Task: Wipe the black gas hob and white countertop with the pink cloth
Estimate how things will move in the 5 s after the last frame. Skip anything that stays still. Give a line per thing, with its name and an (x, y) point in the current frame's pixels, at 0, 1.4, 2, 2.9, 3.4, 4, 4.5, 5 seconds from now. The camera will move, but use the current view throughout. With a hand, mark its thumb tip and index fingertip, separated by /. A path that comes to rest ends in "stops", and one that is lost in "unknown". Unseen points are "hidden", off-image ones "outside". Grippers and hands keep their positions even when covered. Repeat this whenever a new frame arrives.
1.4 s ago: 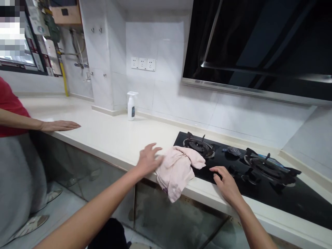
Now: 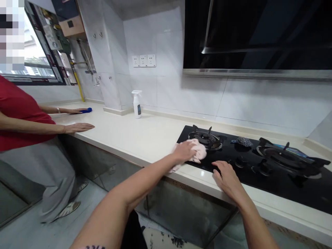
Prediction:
pink cloth: (192, 152) (161, 163) (237, 196) (166, 169) (194, 176) (249, 194) outside (216, 181)
left hand: (196, 151)/(197, 145) (163, 163)/(163, 153) (243, 211)/(245, 186) (167, 181)/(170, 162) (183, 184)/(187, 168) (157, 148)/(156, 148) (158, 150)/(158, 150) unknown
right hand: (216, 170)/(211, 165) (227, 168)/(226, 165) (253, 200)/(250, 189) (212, 200)/(206, 192) (182, 187)/(187, 168) (255, 191)/(255, 187) outside (212, 172)/(216, 173)

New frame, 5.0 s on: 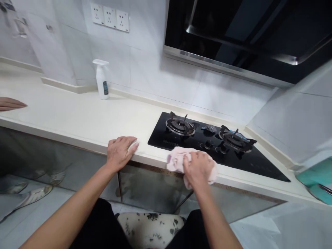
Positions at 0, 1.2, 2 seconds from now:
pink cloth: (189, 163) (138, 151) (164, 139)
right hand: (187, 155)/(189, 156) (185, 154)/(183, 149) (184, 154)/(182, 149)

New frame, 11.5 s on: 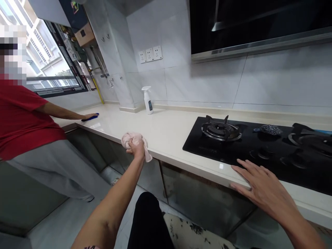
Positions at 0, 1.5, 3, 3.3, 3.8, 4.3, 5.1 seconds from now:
pink cloth: (136, 145) (172, 159) (196, 168) (182, 161) outside outside (245, 155)
left hand: (142, 140)/(132, 140) (160, 162)/(156, 157) (176, 139)/(174, 140) (173, 138)/(171, 141) (173, 138)/(170, 140) (173, 139)/(171, 141) (173, 140)/(172, 143)
right hand: (233, 187)/(231, 168) (165, 163)/(166, 147) (192, 171)/(191, 156) (180, 165)/(178, 152) outside outside (236, 153)/(239, 145)

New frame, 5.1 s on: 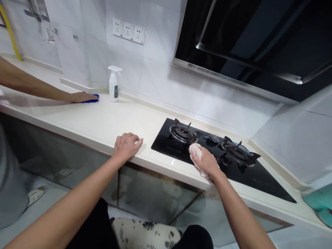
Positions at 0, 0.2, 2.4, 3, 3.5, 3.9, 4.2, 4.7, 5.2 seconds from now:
pink cloth: (199, 158) (196, 154) hidden (166, 179) (139, 166) (187, 187) (191, 184) (198, 178) (161, 156)
left hand: (141, 140)/(139, 143) (141, 140)/(139, 144) (139, 140)/(137, 142) (141, 140)/(139, 143) (139, 137)/(139, 141) (138, 141)/(138, 143) (139, 142)/(139, 144) (140, 141)/(139, 144) (139, 139)/(138, 136)

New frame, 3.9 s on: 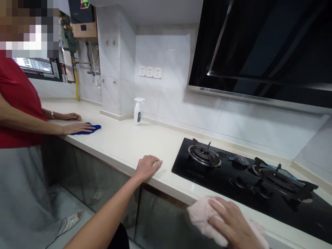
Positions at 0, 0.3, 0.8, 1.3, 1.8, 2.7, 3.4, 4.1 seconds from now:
pink cloth: (218, 221) (222, 218) (230, 211) (183, 178) (194, 173) (127, 154) (163, 143) (160, 167)
left hand: (160, 162)/(160, 164) (161, 163)/(160, 164) (162, 162)/(160, 164) (161, 159)/(159, 156) (209, 176)/(202, 168) (127, 150)/(129, 145) (168, 141)/(166, 138) (158, 167)/(163, 163)

